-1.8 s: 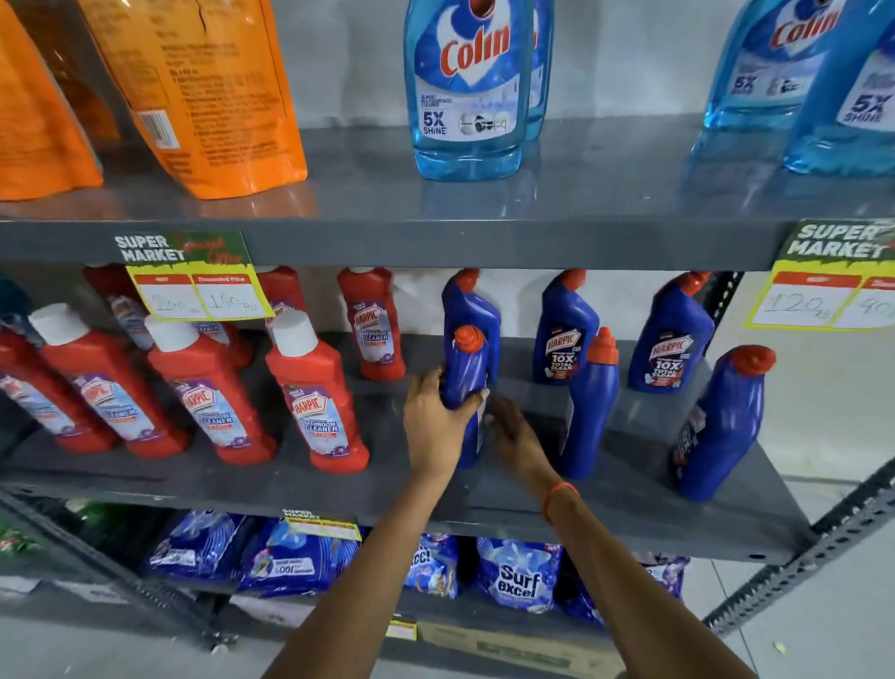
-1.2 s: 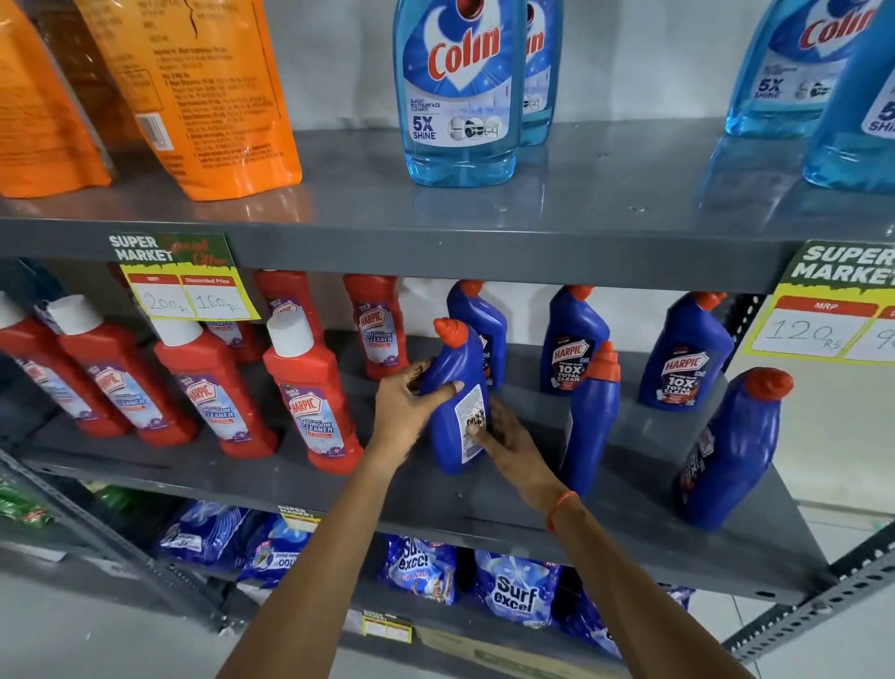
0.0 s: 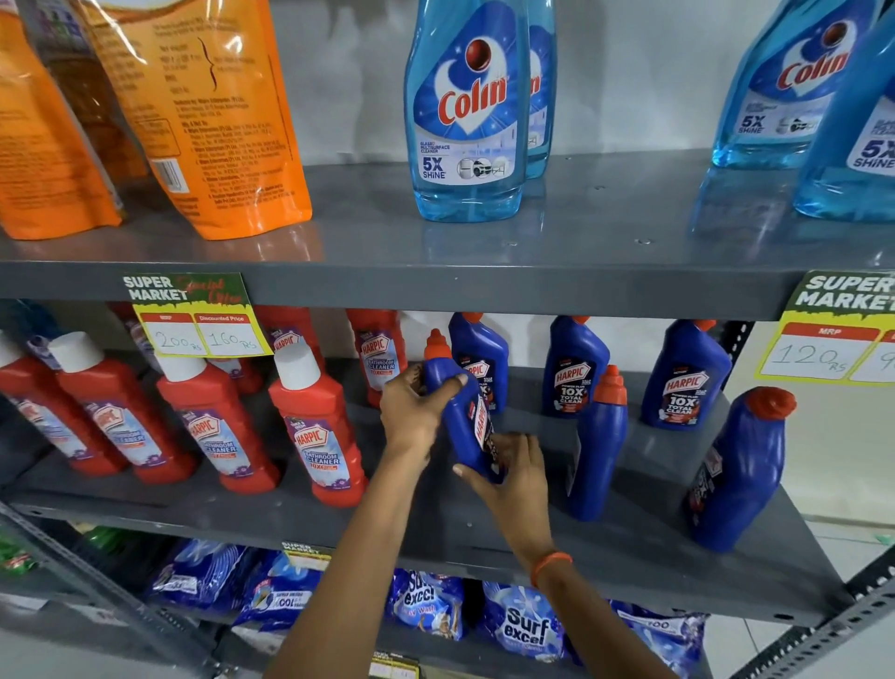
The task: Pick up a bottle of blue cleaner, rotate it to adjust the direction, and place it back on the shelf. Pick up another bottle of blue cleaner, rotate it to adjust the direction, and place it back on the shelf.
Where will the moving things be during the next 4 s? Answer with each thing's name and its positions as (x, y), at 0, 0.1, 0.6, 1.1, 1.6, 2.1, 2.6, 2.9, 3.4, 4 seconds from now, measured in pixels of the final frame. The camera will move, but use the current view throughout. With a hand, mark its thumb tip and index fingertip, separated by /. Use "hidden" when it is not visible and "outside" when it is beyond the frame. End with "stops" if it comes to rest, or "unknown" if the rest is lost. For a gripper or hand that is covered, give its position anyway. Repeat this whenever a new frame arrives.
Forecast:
blue Harpic cleaner bottle: (597, 447) (597, 447) (597, 447) (597, 447) (597, 447) (597, 447) (605, 433) (617, 430) (600, 413) (605, 421)
left hand: (462, 378)/(449, 373) (459, 378)/(452, 365) (471, 402)/(475, 362) (447, 404)/(449, 366) (457, 405)/(427, 353) (584, 425)/(559, 380) (637, 419)/(625, 395) (645, 400)/(640, 374) (635, 380)/(605, 362) (625, 366)/(595, 376)
right hand: (454, 471)/(490, 446) (461, 471)/(496, 432) (469, 473)/(490, 432) (456, 472)/(481, 436) (462, 473)/(493, 441) (588, 503)/(595, 492) (573, 482)/(606, 474) (597, 469)/(617, 465) (606, 447)/(616, 420) (593, 484)/(620, 427)

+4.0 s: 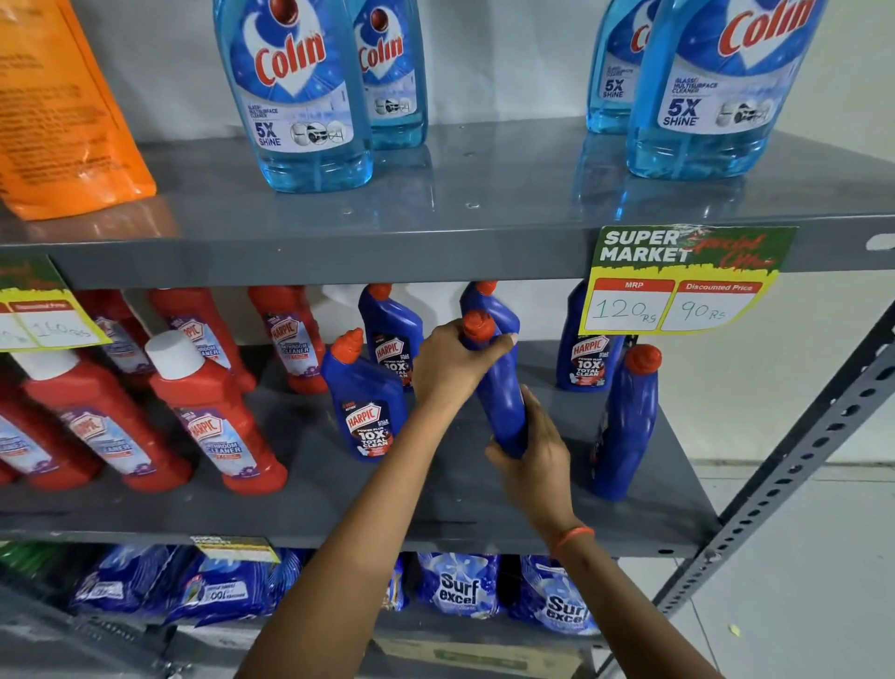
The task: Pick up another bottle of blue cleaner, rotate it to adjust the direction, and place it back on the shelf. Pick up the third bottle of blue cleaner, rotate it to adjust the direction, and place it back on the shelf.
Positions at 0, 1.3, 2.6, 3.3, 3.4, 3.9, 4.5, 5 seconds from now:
blue Harpic cleaner bottle: (625, 424) (625, 424) (651, 408) (626, 395) (630, 401) (643, 399) (628, 405) (621, 399)
left hand: (512, 333)/(486, 345) (522, 368)/(496, 339) (630, 378)/(632, 368) (656, 367)/(624, 364) (648, 365)/(625, 345) (690, 381)/(645, 364) (625, 394)/(635, 358) (616, 457)/(606, 425)
right hand: (493, 449)/(517, 392) (576, 431)/(572, 398) (626, 452)/(648, 430) (605, 439)/(640, 407) (614, 443)/(648, 406) (611, 442)/(664, 432) (601, 452)/(647, 408) (614, 454)/(637, 412)

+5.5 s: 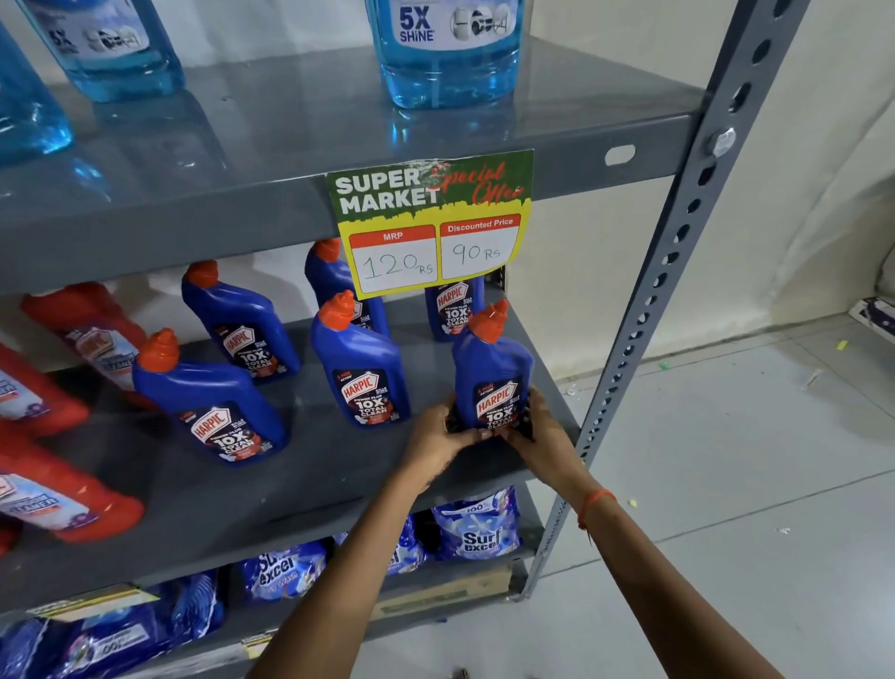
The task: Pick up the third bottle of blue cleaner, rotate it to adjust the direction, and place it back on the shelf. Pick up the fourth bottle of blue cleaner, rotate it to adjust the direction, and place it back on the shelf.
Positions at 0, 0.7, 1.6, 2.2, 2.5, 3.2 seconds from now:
blue Harpic cleaner bottle: (211, 403) (211, 403) (211, 403) (211, 403) (211, 403) (235, 402)
blue Harpic cleaner bottle: (359, 365) (359, 365) (369, 408) (362, 410) (334, 419) (334, 419)
left hand: (492, 435)/(483, 409) (369, 419)/(345, 387) (371, 468)/(355, 438) (373, 479)/(354, 438) (257, 448)/(245, 428) (241, 468)/(226, 439)
right hand: (500, 429)/(514, 389) (417, 423)/(409, 403) (382, 450)/(400, 434) (377, 454)/(402, 432) (287, 436)/(295, 421) (243, 448)/(269, 418)

